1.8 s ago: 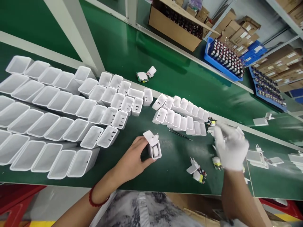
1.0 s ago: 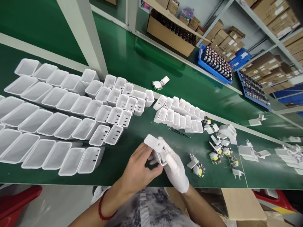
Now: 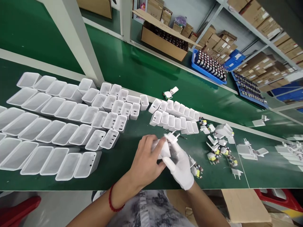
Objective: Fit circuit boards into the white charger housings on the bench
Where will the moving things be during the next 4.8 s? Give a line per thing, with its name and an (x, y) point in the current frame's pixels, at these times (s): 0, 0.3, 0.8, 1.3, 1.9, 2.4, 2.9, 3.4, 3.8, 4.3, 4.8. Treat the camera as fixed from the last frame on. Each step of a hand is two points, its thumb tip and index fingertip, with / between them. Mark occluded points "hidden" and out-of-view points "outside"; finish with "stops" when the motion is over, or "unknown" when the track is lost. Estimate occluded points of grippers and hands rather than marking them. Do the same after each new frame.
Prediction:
white charger housing with board and plug cap: (163, 149) (180, 146) (192, 120) (207, 98) (217, 107) stops
white charger housing: (156, 119) (156, 119) (156, 119) (157, 117) (149, 129) (147, 150) (146, 150) (146, 150) (147, 150) (145, 150) (143, 149)
circuit board with plug cap: (168, 95) (168, 95) (168, 95) (168, 95) (207, 87) (192, 115) (168, 149) (155, 150) (152, 151) (151, 151) (147, 150)
left hand: (163, 153)/(167, 138) (173, 160)/(173, 133) (163, 146)/(164, 131) (156, 127)/(159, 121) (151, 135)/(152, 135) (148, 155)/(147, 142) (145, 157)/(144, 141) (143, 156)/(146, 139) (143, 157)/(145, 139) stops

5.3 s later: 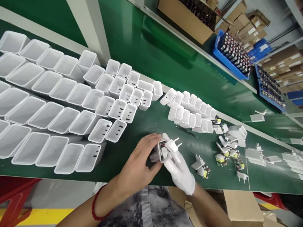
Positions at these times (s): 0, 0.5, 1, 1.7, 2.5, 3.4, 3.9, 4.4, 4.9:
white charger housing: (161, 152) (162, 151) (164, 150) (164, 147) (178, 141) (191, 83) (198, 85) stops
white charger housing: (116, 131) (116, 131) (116, 131) (116, 131) (116, 131) (115, 130) (135, 138) (151, 145) (151, 149)
circuit board with plug cap: (216, 121) (216, 121) (216, 121) (216, 121) (216, 121) (216, 121) (216, 121) (219, 120) (230, 119)
circuit board with plug cap: (164, 151) (167, 151) (168, 150) (170, 146) hidden hidden hidden hidden hidden
left hand: (159, 157)/(163, 139) (160, 150)/(164, 136) (163, 151)/(168, 139) (165, 145)/(168, 136) (169, 150)/(171, 143) (121, 136)/(124, 127) unknown
right hand: (164, 160)/(161, 135) (163, 152)/(158, 137) (165, 151)/(160, 137) (167, 148)/(162, 136) (193, 135)/(177, 127) (193, 75)/(196, 73) (237, 95)/(239, 88) (217, 122)/(222, 124) (226, 123)/(231, 116)

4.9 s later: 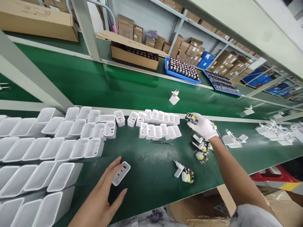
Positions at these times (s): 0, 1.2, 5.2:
circuit board with plug cap: (191, 119) hidden (129, 171)
left hand: (124, 181)/(126, 162) (133, 201)/(123, 162) (133, 180)/(134, 157)

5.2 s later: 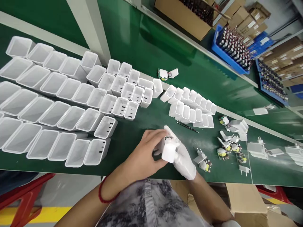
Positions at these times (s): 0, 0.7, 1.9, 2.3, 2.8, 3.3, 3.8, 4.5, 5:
white charger housing: (163, 146) (165, 141) (205, 129) (224, 95) (280, 116) stops
white charger housing: (177, 110) (177, 110) (177, 110) (177, 110) (177, 110) (161, 126) (159, 136) (163, 138) (166, 137)
circuit board with plug cap: (168, 145) (172, 140) hidden hidden hidden hidden hidden hidden hidden
circuit board with plug cap: (164, 74) (164, 74) (164, 74) (164, 74) (164, 74) (174, 102) (185, 131) (174, 138) (171, 138)
left hand: (166, 153)/(169, 133) (168, 136)/(173, 130) (195, 130)/(190, 127) (183, 123)/(181, 113) (179, 116)/(179, 115) (161, 131)/(161, 117) (161, 156)/(150, 153) (164, 145)/(167, 129) (167, 140)/(170, 127)

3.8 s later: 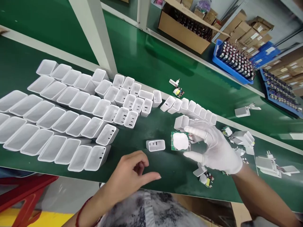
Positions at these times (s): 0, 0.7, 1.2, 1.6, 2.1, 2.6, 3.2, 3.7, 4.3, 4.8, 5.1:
white charger housing: (156, 145) (161, 147) (163, 147) (163, 146) (163, 145) (162, 146) (164, 147) (167, 146) (166, 149) (169, 152) (171, 156)
circuit board with plug cap: (180, 141) (170, 148) (171, 145) (172, 144) (170, 142) (171, 143) (174, 145) (178, 145) (169, 151) (173, 155) (177, 159)
circuit board with plug cap: (178, 91) (178, 91) (178, 91) (178, 91) (178, 91) (178, 91) (178, 91) (178, 91) (243, 112) (250, 112) (220, 140)
left hand: (156, 166)/(146, 162) (161, 154)/(164, 138) (164, 150)/(167, 137) (164, 149)/(166, 136) (164, 149)/(166, 136) (160, 148)/(166, 136) (162, 149)/(168, 136) (167, 149)/(172, 136) (168, 156)/(167, 138) (173, 156)/(167, 140) (172, 163)/(171, 145)
right hand: (184, 150)/(183, 129) (175, 153)/(175, 145) (173, 150)/(175, 144) (173, 150)/(175, 145) (171, 149)/(174, 144) (170, 153)/(173, 143) (174, 151)/(177, 144) (177, 151)/(179, 144) (239, 109)/(245, 104) (250, 108)/(248, 109) (218, 141)/(222, 136)

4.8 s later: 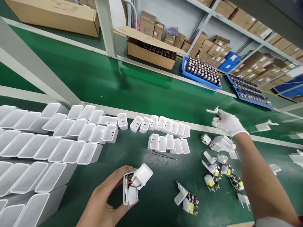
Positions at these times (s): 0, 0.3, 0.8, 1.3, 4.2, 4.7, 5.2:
white charger housing: (130, 189) (131, 194) (116, 215) (120, 193) (125, 191) (125, 196) (121, 194)
circuit board with plug cap: (133, 192) (134, 198) (119, 215) outside (128, 191) (128, 193) (123, 191)
circuit board with plug cap: (217, 120) (197, 153) (186, 160) stops
left hand: (136, 192)/(132, 170) (133, 203)/(133, 177) (118, 218)/(126, 187) (118, 203)/(124, 179) (126, 194)/(129, 173) (130, 201)/(129, 172) (125, 198)/(122, 175)
right hand: (216, 116)/(216, 116) (196, 154)/(199, 148) outside/(133, 170) (127, 219)/(135, 188) (118, 224)/(146, 156) (123, 193)/(124, 170) (120, 191)/(123, 169)

